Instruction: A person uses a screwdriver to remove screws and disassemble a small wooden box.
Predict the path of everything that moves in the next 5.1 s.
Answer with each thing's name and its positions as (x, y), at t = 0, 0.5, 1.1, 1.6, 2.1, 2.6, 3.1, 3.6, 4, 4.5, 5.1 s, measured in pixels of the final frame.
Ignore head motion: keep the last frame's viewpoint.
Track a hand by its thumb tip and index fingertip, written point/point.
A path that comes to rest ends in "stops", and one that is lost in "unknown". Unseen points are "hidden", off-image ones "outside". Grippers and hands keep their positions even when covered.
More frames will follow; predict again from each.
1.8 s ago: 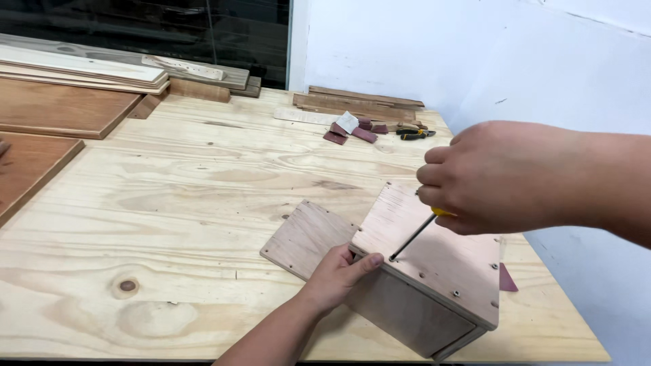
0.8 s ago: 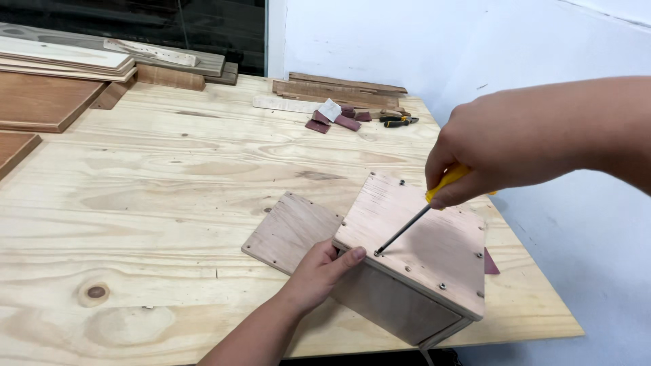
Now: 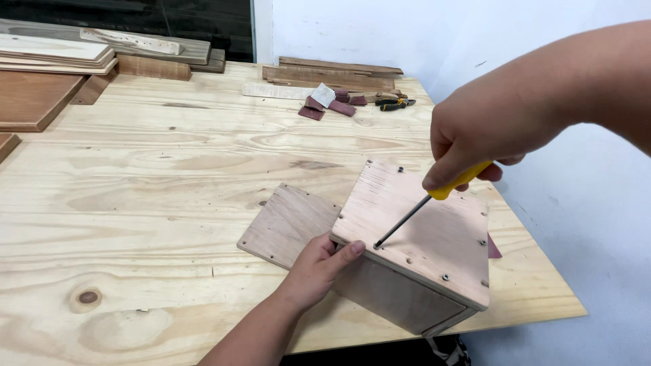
yellow-handled screwdriver: (438, 191) (419, 184) (426, 198) (419, 204) (431, 201) (429, 182) (409, 169) (409, 189) (410, 187) (414, 182) (419, 186)
left hand: (362, 244)/(372, 236) (364, 245)/(374, 237) (366, 244)/(375, 239) (368, 245)/(382, 236) (365, 219)/(374, 194) (396, 227)/(398, 233) (390, 230)/(388, 230) (393, 235)/(389, 234) (393, 234)/(382, 238) (396, 234)/(375, 241) (399, 238)/(372, 244)
right hand: (429, 195)/(489, 182) (416, 206)/(453, 180) (428, 219)/(456, 171) (420, 207)/(458, 178) (393, 173)/(418, 155) (498, 56)/(477, 114) (472, 71)/(425, 97) (478, 97)/(464, 138) (503, 89)/(436, 125) (477, 82)/(458, 128) (491, 91)/(480, 136)

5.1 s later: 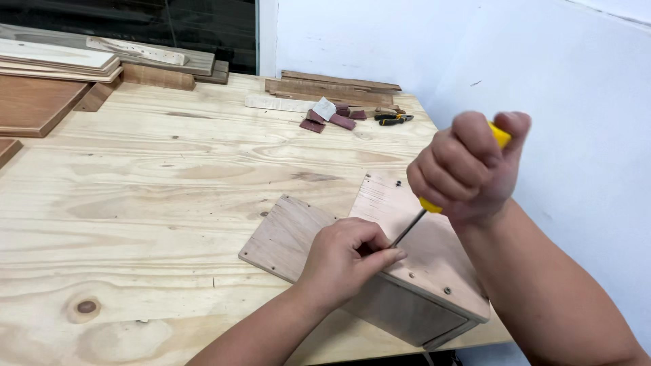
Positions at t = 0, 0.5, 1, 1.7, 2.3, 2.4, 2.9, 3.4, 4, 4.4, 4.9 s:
yellow-handled screwdriver: (430, 205) (478, 192) (429, 203) (432, 197) (434, 203) (432, 214) (443, 221) (439, 210) (439, 205) (438, 197) (443, 215)
left hand: (405, 254)/(379, 259) (404, 257)/(383, 256) (395, 263)/(389, 255) (388, 273)/(390, 252) stops
right hand: (500, 119)/(489, 160) (495, 178)/(467, 216) (502, 111)/(462, 152) (481, 112)/(459, 141) (496, 118)/(459, 149) (503, 134)/(472, 170) (526, 141)/(500, 181) (510, 134)/(480, 158) (503, 124)/(470, 149) (498, 113)/(452, 145) (516, 122)/(499, 178)

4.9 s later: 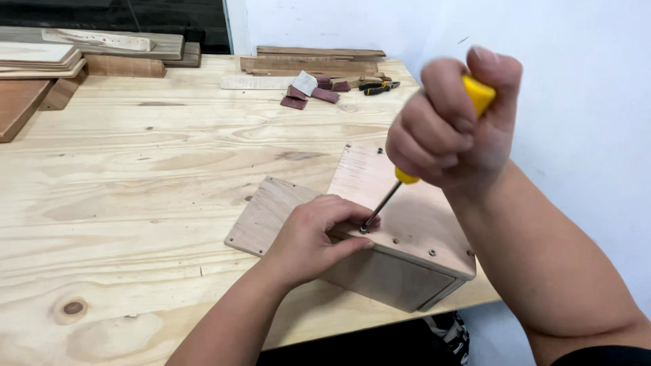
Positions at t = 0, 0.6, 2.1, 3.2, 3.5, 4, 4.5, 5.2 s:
yellow-handled screwdriver: (407, 175) (399, 168) (398, 149) (410, 155) (406, 163) (415, 152) (417, 156) (424, 168)
small metal screw: (363, 230) (368, 224) (365, 231) (362, 234) (360, 234) (363, 233) (369, 216) (370, 221)
left hand: (372, 243)/(375, 222) (372, 242)/(376, 221) (370, 244)/(373, 221) (372, 246)/(377, 222) (371, 244)/(376, 221) (371, 246)/(376, 219) (370, 222)/(377, 221) (374, 229)/(373, 228)
right hand: (477, 58)/(464, 126) (454, 44)/(423, 112) (429, 37)/(414, 69) (470, 33)/(442, 100) (455, 53)/(423, 95) (433, 126)/(433, 126) (413, 125)/(485, 126) (417, 146)/(487, 135)

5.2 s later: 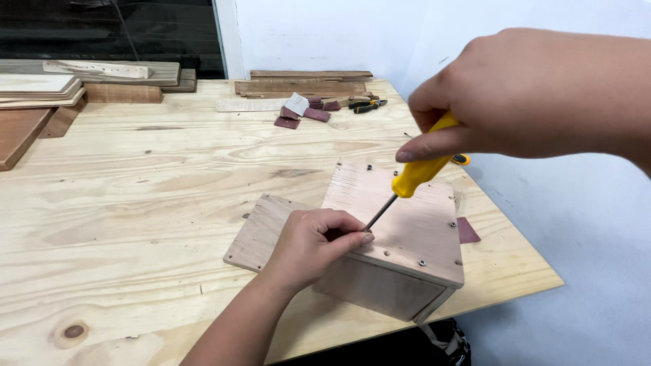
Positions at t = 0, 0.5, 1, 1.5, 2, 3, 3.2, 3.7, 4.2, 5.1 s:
yellow-handled screwdriver: (410, 179) (403, 167) (399, 174) (404, 180) (403, 175) (400, 173) (408, 167) (401, 177) (387, 180) (396, 176)
left hand: (369, 238)/(368, 238) (369, 230)/(378, 230) (375, 237)/(369, 241) (376, 237)/(362, 242) stops
right hand: (402, 160)/(462, 149) (418, 159)/(418, 144) (413, 182)/(432, 148) (399, 159)/(449, 117) (420, 176)/(453, 136) (422, 168)/(443, 129) (441, 145)/(433, 129) (416, 180)/(432, 146) (410, 148)/(421, 147) (423, 135)/(430, 141)

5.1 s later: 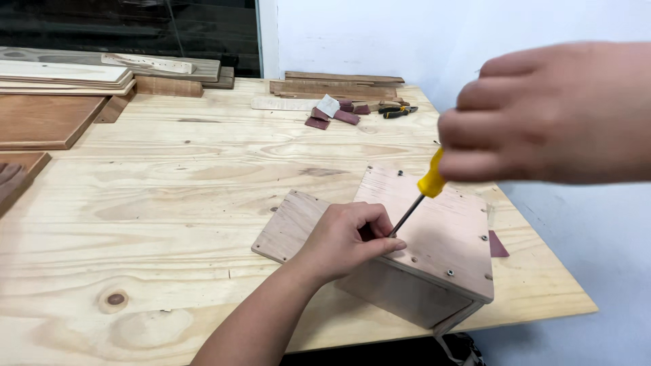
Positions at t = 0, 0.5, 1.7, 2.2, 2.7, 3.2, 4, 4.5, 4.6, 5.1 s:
yellow-handled screwdriver: (432, 182) (441, 181) (569, 185) (523, 209) (521, 201) (514, 213) (519, 208) (522, 200) (529, 203) (549, 196)
small metal screw: (451, 272) (451, 272) (451, 272) (451, 272) (459, 266) (464, 266) (465, 262) (473, 263) (474, 262) (477, 260)
left hand: (403, 246)/(385, 243) (404, 246)/(386, 243) (390, 244)/(386, 241) (386, 240)/(382, 240) (388, 240)/(383, 240) stops
right hand: (463, 143)/(469, 150) (434, 165)/(478, 127) (628, 193)/(616, 138) (546, 184)/(551, 169) (540, 170)/(521, 148) (588, 128)/(551, 155) (593, 117)/(553, 159) (613, 111)/(535, 160) (622, 117)/(553, 153) (599, 126)/(567, 183)

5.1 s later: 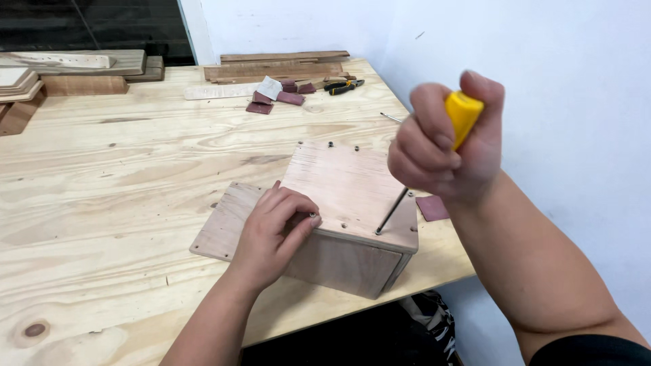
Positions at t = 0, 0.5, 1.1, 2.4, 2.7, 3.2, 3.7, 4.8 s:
yellow-handled screwdriver: (432, 158) (415, 236) (375, 234) (517, 200) (455, 161) (442, 156) (406, 160) (415, 157)
small wooden box: (349, 219) (338, 221) (337, 227) (341, 219) (344, 217) (344, 221) (343, 219) (342, 211)
left hand: (316, 218)/(315, 218) (299, 236)/(294, 212) (299, 238)/(287, 256) (298, 215)/(292, 194) (344, 247)/(310, 207) (346, 253)/(311, 212) (345, 255)/(312, 214) (343, 239)/(315, 205)
right hand: (466, 79)/(448, 142) (376, 247)/(378, 229) (346, 250)/(355, 225) (550, 199)/(544, 178) (553, 88)/(486, 102) (502, 82)/(445, 125) (441, 70)/(420, 100) (450, 83)/(424, 124)

